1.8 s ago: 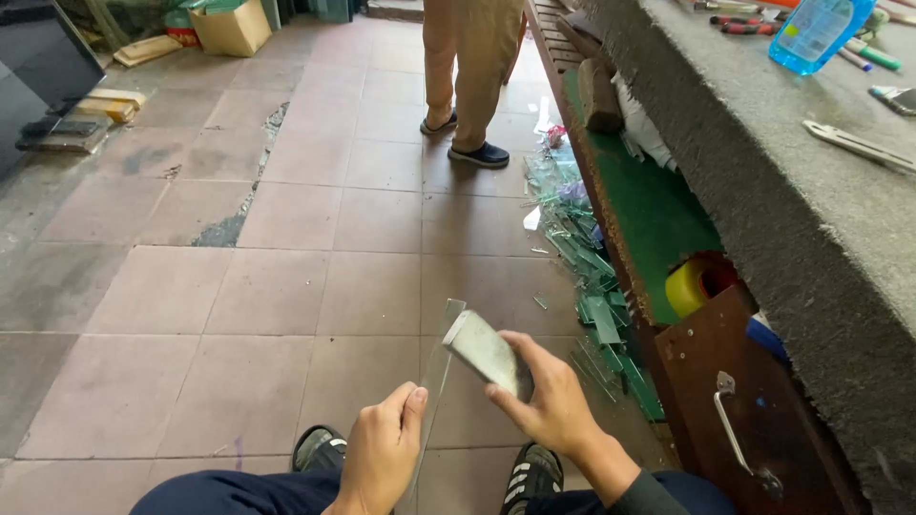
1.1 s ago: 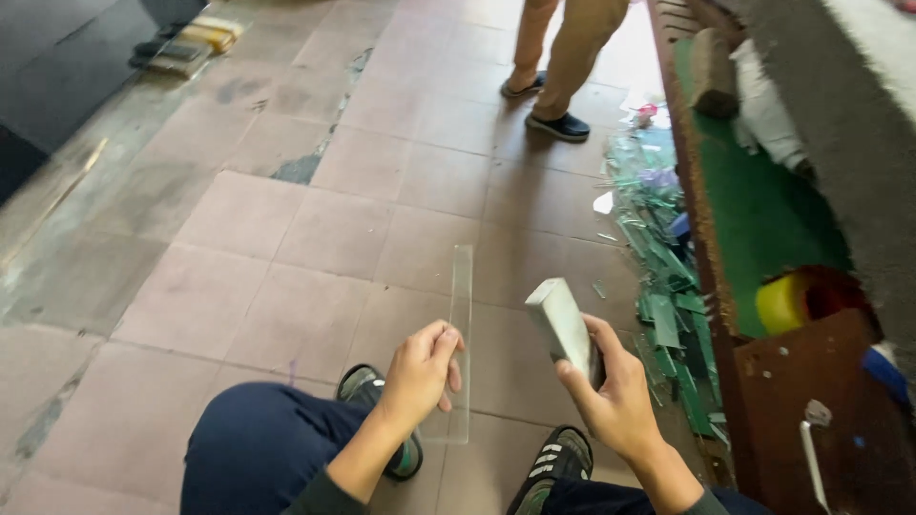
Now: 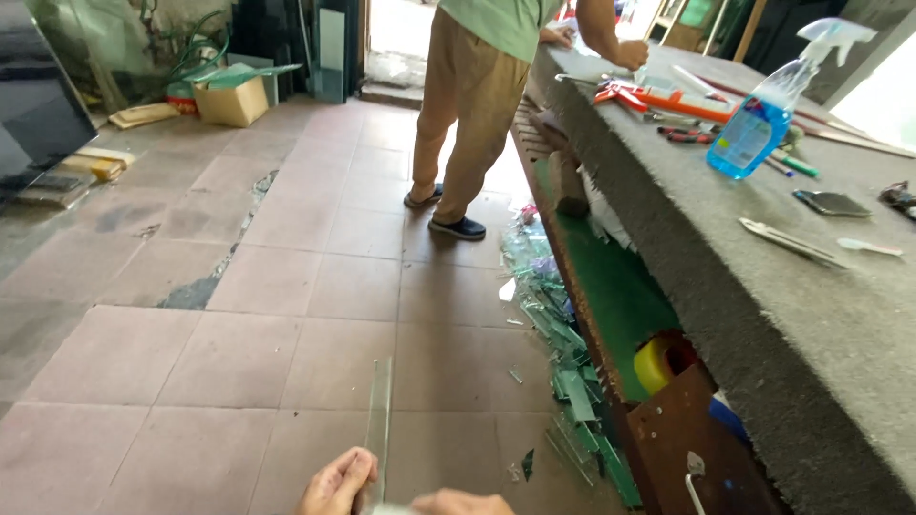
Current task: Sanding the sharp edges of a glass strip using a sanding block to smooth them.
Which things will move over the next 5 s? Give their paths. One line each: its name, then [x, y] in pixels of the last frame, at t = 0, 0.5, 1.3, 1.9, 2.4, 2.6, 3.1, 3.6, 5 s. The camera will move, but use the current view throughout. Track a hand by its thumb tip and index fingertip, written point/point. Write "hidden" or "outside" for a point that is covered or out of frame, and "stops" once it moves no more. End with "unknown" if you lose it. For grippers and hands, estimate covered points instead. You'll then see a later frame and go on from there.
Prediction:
clear glass strip: [375, 451] [403, 443] [411, 493] [366, 465] [370, 466] [415, 495] outside [385, 476] [289, 462]
gray sanding block: [394, 509] [407, 488] [526, 433] outside outside outside outside outside outside
left hand: [368, 452]/[368, 483] [386, 465]/[390, 480] [405, 473]/outside [355, 459]/[364, 485] [372, 465]/[373, 484] [422, 492]/[420, 514] outside [382, 460]/[379, 475] [323, 465]/[300, 454]
right hand: outside [428, 504]/[417, 484] [520, 413]/[509, 409] [439, 501]/outside outside [460, 485]/outside [471, 478]/[434, 500] outside outside/[399, 495]

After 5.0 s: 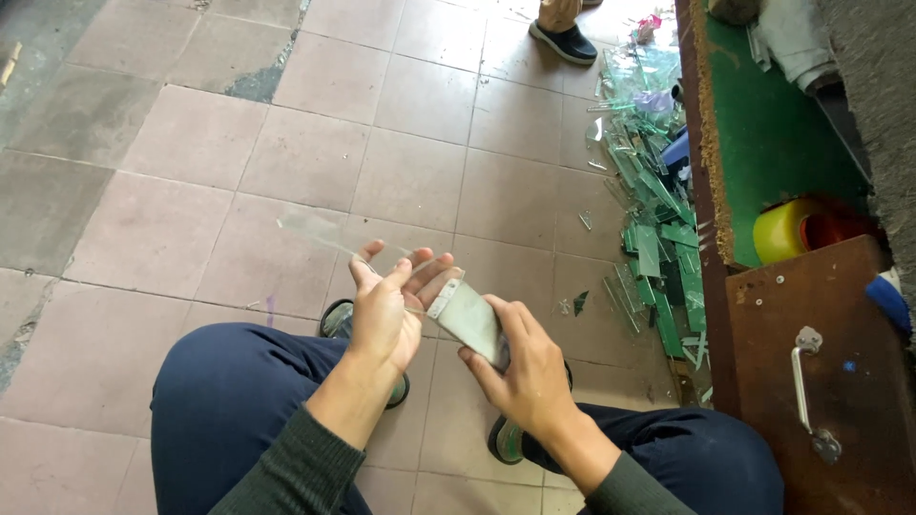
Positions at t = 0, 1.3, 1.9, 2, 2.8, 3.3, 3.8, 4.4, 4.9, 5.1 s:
clear glass strip: [372, 255] [410, 251] [446, 280] [435, 265] [385, 232] [431, 259] [443, 277] [499, 333] [495, 333] [489, 330]
gray sanding block: [472, 323] [509, 355] [536, 338] [513, 367] [487, 401] [540, 352] [548, 348] [589, 301] [587, 284] [586, 290]
left hand: [405, 264]/[382, 250] [431, 263]/[426, 248] [489, 299]/[467, 301] [476, 288]/[453, 292] [437, 256]/[421, 253] [452, 260]/[470, 236] [450, 257]/[470, 284] [521, 318]/[481, 350] [513, 315]/[471, 342] [508, 311]/[468, 340]
right hand: [465, 350]/[480, 303] [535, 304]/[484, 331] [575, 297]/[521, 298] [549, 317]/[495, 321] [491, 338]/[455, 373] [569, 308]/[521, 321] [573, 300]/[541, 313] [594, 298]/[584, 274] [596, 292]/[578, 269] [591, 312]/[582, 276]

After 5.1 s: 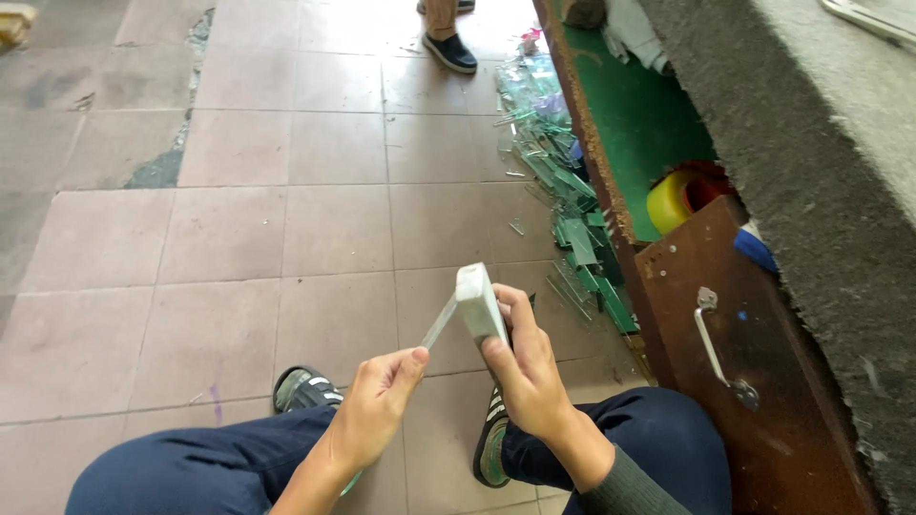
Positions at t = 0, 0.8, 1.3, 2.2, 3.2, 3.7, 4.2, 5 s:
clear glass strip: [409, 372] [399, 367] [344, 367] [352, 357] hidden hidden [394, 336] [346, 367]
gray sanding block: [482, 312] [489, 317] [484, 339] [472, 332] [486, 303] [448, 324] [463, 324] [468, 336]
left hand: [423, 349]/[391, 388] [424, 358]/[388, 390] [388, 368]/[330, 380] [388, 351]/[344, 382] unknown
right hand: [490, 333]/[478, 299] [495, 344]/[483, 303] [483, 373]/[484, 311] [462, 361]/[489, 309] [467, 321]/[501, 288] [469, 313]/[449, 313] [444, 347]/[473, 301] [462, 367]/[480, 313]

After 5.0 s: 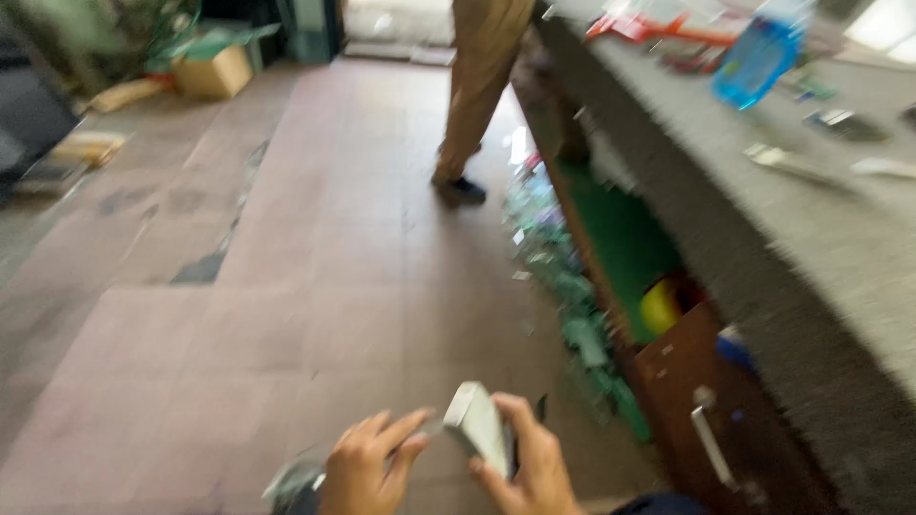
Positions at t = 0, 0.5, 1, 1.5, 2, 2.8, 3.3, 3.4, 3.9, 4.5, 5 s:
clear glass strip: [365, 458] [362, 458] [359, 477] [364, 484] [389, 501] outside outside outside outside outside outside
gray sanding block: [479, 429] [479, 431] [473, 439] [478, 430] [468, 441] [479, 424] [476, 439] [460, 454] [470, 432] [466, 433] [507, 442]
left hand: [422, 437]/[428, 412] [414, 434]/[422, 415] [423, 439]/[432, 445] [411, 431]/[411, 473] [416, 429]/[417, 491] [417, 429]/[418, 488] [447, 480]/[409, 485] [463, 488]/[414, 494] outside/[413, 499] outside/[420, 503] [408, 422]/[412, 448]
right hand: [474, 459]/[490, 407] [470, 458]/[486, 411] [464, 468]/[483, 415] [469, 457]/[491, 412] [457, 471]/[478, 419] [469, 450]/[487, 407] [469, 470]/[481, 420] [452, 488]/[465, 427] [467, 459]/[474, 414] [460, 458]/[471, 411] [499, 406]/[497, 399]

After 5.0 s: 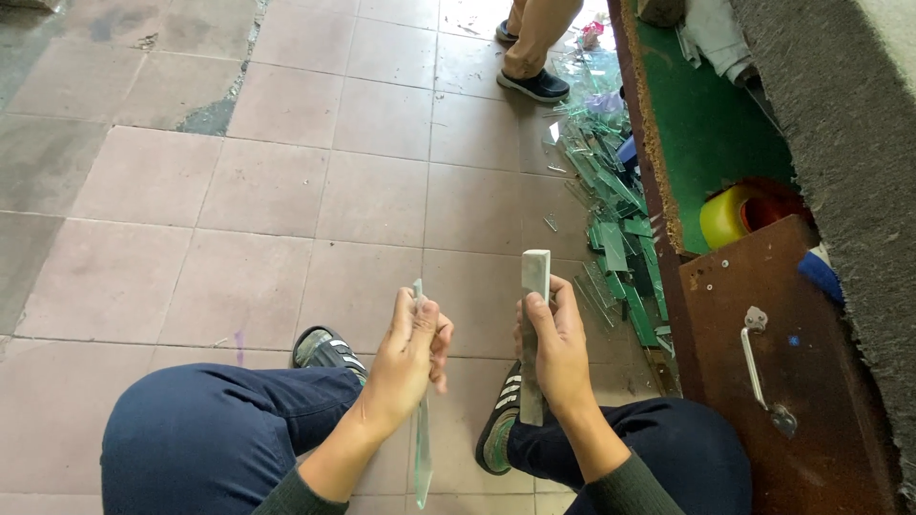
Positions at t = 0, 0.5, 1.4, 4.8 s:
clear glass strip: [422, 389] [409, 383] [393, 351] hidden
gray sanding block: [534, 332] [502, 315] [516, 347] [464, 326]
left hand: [434, 299]/[435, 325] [430, 308]/[435, 329] [387, 280]/[392, 292] [419, 306]/[418, 324]
right hand: [532, 296]/[529, 288] [493, 333]/[501, 298] [517, 305]/[502, 310] [454, 344]/[469, 302]

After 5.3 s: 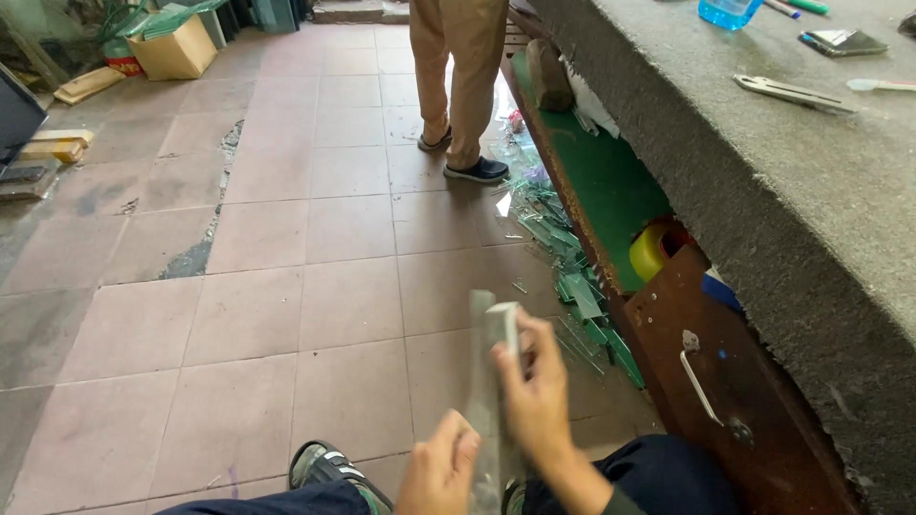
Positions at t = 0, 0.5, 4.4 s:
left hand: [474, 432]/[468, 450] [474, 452]/[465, 458] unknown

